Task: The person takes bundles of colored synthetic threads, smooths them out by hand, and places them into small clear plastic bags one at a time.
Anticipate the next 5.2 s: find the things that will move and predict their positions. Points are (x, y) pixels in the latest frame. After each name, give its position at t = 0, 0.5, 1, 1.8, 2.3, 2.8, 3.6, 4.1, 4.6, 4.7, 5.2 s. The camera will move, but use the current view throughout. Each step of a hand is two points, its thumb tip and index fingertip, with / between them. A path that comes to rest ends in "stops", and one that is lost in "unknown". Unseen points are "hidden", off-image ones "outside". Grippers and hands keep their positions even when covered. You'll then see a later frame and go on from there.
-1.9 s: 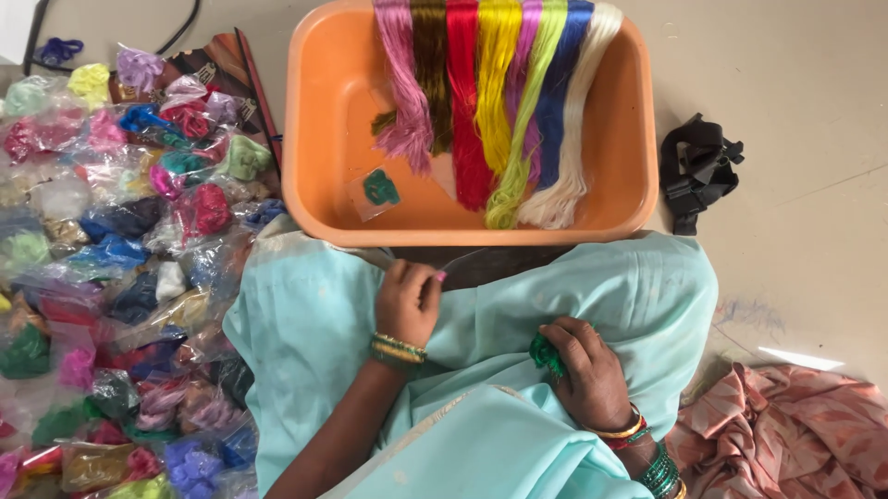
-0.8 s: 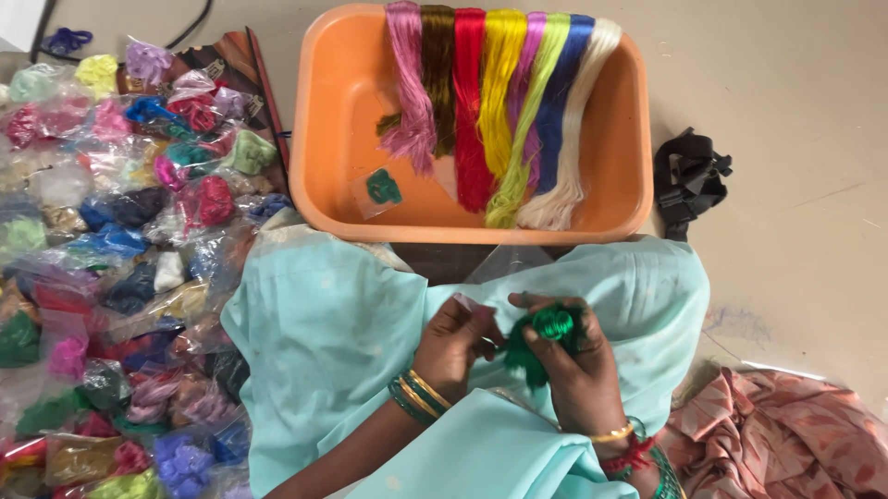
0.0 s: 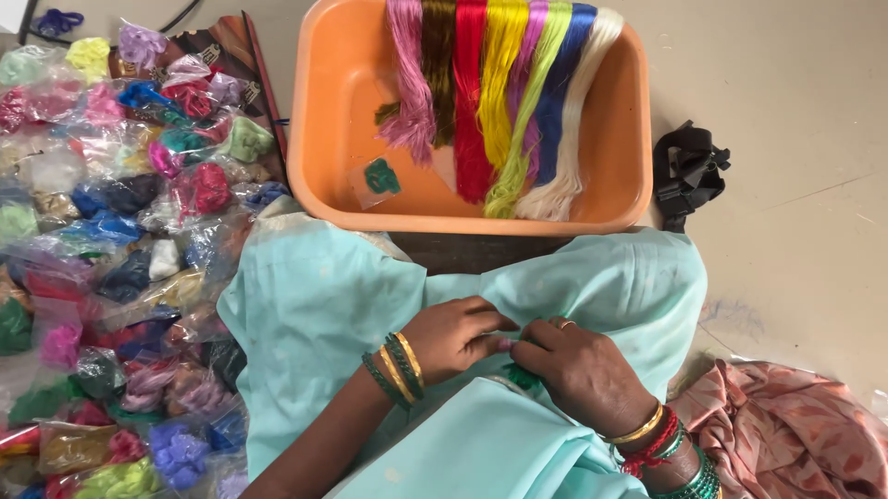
dark green thread bundle: (523, 376) (563, 359) (542, 330) (527, 343) (525, 352) (532, 331) (523, 323) (498, 310) (502, 311) (502, 310) (504, 318)
small clear plastic bag: (508, 319) (513, 352) hidden hidden (519, 360) (513, 343) (520, 321) (499, 309) (502, 308) (502, 307) (504, 317)
left hand: (502, 345)/(501, 333) (481, 345)/(492, 339) (500, 358)/(513, 347) (497, 366)/(504, 349) (503, 374)/(502, 358) (504, 374)/(496, 320) (502, 296)/(507, 291) (512, 307)/(509, 291) (500, 304)/(500, 287) (502, 306)/(504, 287) (511, 309)/(523, 306)
right hand: (533, 368)/(520, 354) (566, 371)/(548, 340) (562, 356)/(540, 310) (542, 361)/(529, 323) (530, 372)/(528, 358) (537, 346)/(528, 324) (534, 330)/(530, 320) (530, 325)/(520, 290) (544, 324)/(544, 313) (541, 324)/(541, 313) (528, 312)/(520, 293)

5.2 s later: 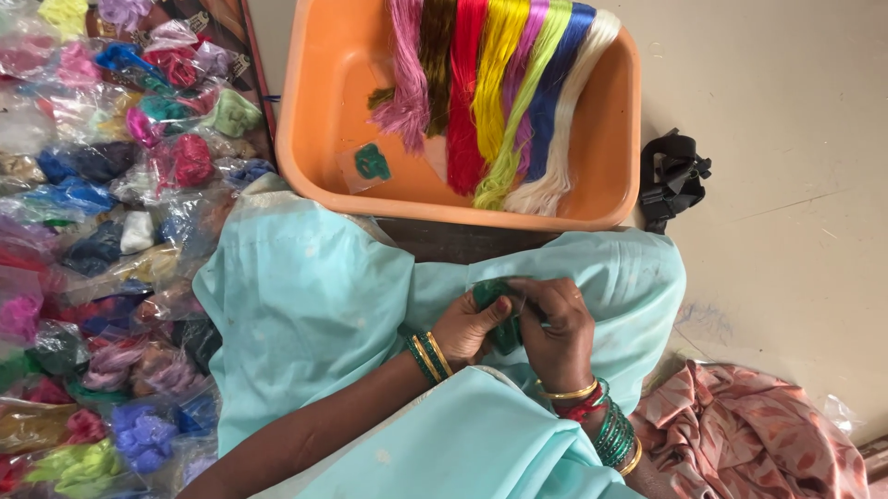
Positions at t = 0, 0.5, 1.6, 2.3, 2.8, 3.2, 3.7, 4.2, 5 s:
dark green thread bundle: (495, 309) (483, 305) (481, 297) (485, 306) (476, 303) (477, 304) (475, 315) (399, 375) outside
small clear plastic bag: (495, 308) (487, 302) (484, 295) (489, 303) (479, 302) (481, 304) (475, 315) (399, 375) outside
left hand: (502, 300)/(514, 298) (492, 299)/(503, 294) (483, 288)/(484, 288) (487, 299)/(498, 292) (490, 297)/(498, 297) (481, 291)/(489, 285) (482, 303)/(488, 290) (412, 396)/(398, 364) outside
right hand: (520, 304)/(514, 285) (498, 330)/(493, 311) (530, 287)/(523, 289) (507, 315)/(505, 296) (516, 329)/(504, 301) (508, 330)/(514, 314) (496, 316)/(509, 320) (428, 387)/(420, 369) (601, 291)/(597, 260)

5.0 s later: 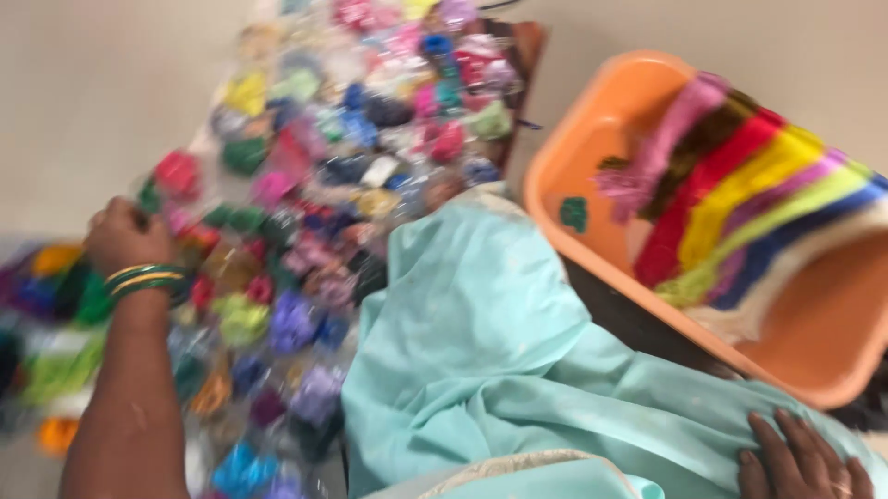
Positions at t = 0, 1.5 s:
left hand: (155, 222)/(143, 224) (593, 376)/(570, 364)
right hand: (744, 451)/(757, 418) (575, 426)/(591, 396)

